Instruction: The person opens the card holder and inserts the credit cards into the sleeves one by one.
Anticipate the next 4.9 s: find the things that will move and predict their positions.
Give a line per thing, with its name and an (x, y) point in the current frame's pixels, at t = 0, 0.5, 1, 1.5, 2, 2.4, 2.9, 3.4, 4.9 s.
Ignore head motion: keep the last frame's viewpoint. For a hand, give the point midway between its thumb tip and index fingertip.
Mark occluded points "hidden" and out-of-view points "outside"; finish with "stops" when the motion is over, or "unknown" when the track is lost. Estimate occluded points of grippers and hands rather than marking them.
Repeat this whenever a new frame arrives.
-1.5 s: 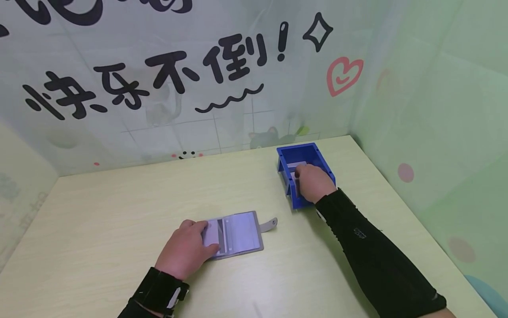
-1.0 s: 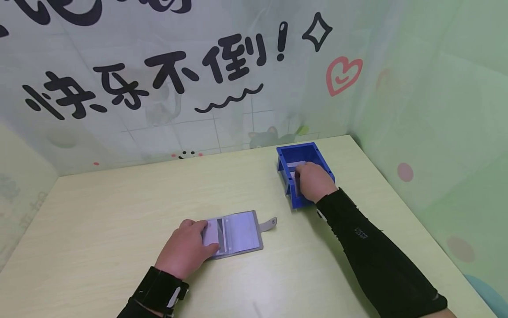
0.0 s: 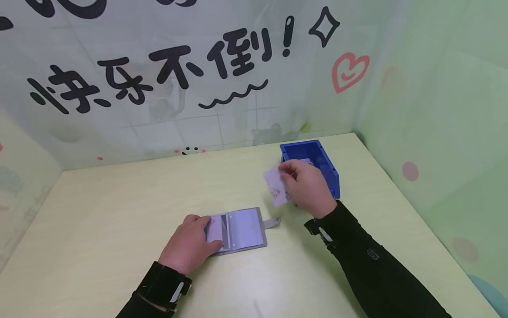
pale pink floral card: (277, 185) (243, 219) (239, 225) (236, 228) (230, 229) (226, 229) (223, 229) stops
right hand: (275, 172) (241, 205) (237, 211) (236, 213) (234, 214) (233, 220) (230, 229) (227, 228) (258, 189)

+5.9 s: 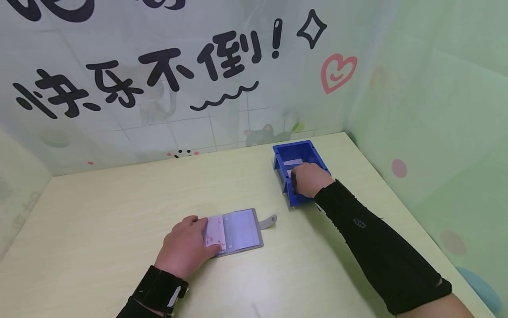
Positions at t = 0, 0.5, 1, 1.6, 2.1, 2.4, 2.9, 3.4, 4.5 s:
pale pink floral card: (290, 174) (288, 174) (290, 174) (287, 174) (288, 174) (289, 174) (294, 178) (296, 177) (296, 166)
right hand: (290, 182) (290, 178) (291, 179) (289, 178) (289, 178) (290, 178) (292, 177) (291, 179) (297, 160)

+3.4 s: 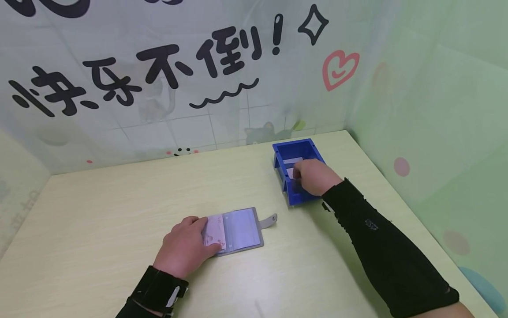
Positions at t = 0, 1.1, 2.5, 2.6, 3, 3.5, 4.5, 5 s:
pale pink floral card: (297, 178) (301, 166) (234, 210) (234, 212) (227, 218) (219, 226) (226, 229) (232, 228)
left hand: (212, 230) (211, 230) (225, 207) (225, 207) (218, 210) (211, 216) (219, 219) (223, 222)
right hand: (292, 178) (298, 158) (239, 201) (239, 201) (239, 207) (242, 226) stops

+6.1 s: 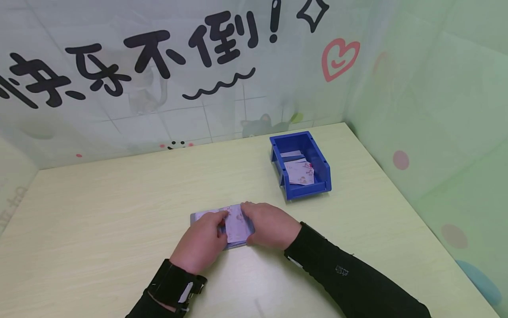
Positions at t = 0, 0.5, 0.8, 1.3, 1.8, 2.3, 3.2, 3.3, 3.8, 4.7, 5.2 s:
pale pink floral card: (237, 223) (237, 223) (237, 223) (238, 223) (239, 223) (241, 221) (229, 223) (229, 224) (227, 226) (215, 230) (216, 229)
left hand: (225, 221) (225, 221) (226, 221) (227, 221) (227, 221) (209, 222) (211, 223) (211, 222) (211, 222) (206, 214) (212, 223)
right hand: (240, 223) (238, 220) (238, 213) (239, 210) (243, 210) (242, 214) (222, 219) (220, 222) (218, 229) (222, 242) (228, 230)

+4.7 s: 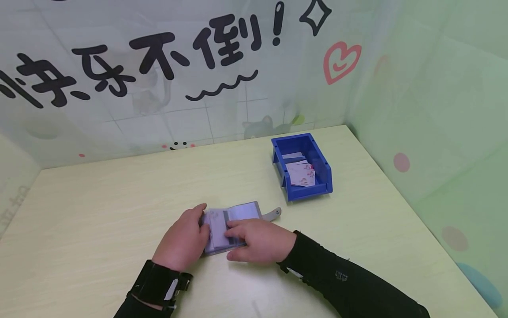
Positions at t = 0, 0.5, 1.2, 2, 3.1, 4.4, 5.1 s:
pale pink floral card: (302, 175) (302, 175) (302, 175) (291, 172) (299, 172) (242, 217) (236, 222)
left hand: (208, 214) (214, 224) stops
right hand: (224, 242) (230, 230) (291, 169) (292, 167) (295, 165) (242, 204) (239, 209)

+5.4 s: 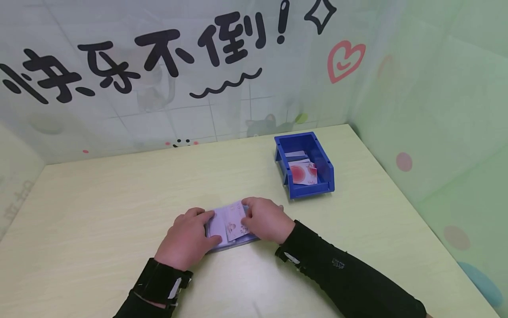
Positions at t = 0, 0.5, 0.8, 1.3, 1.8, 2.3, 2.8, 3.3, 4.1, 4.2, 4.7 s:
pale pink floral card: (235, 221) (230, 223) (227, 224) (223, 225) stops
right hand: (239, 209) (236, 213) (233, 215) (229, 216) (227, 217) (224, 222) (251, 188) (293, 160) (291, 171) stops

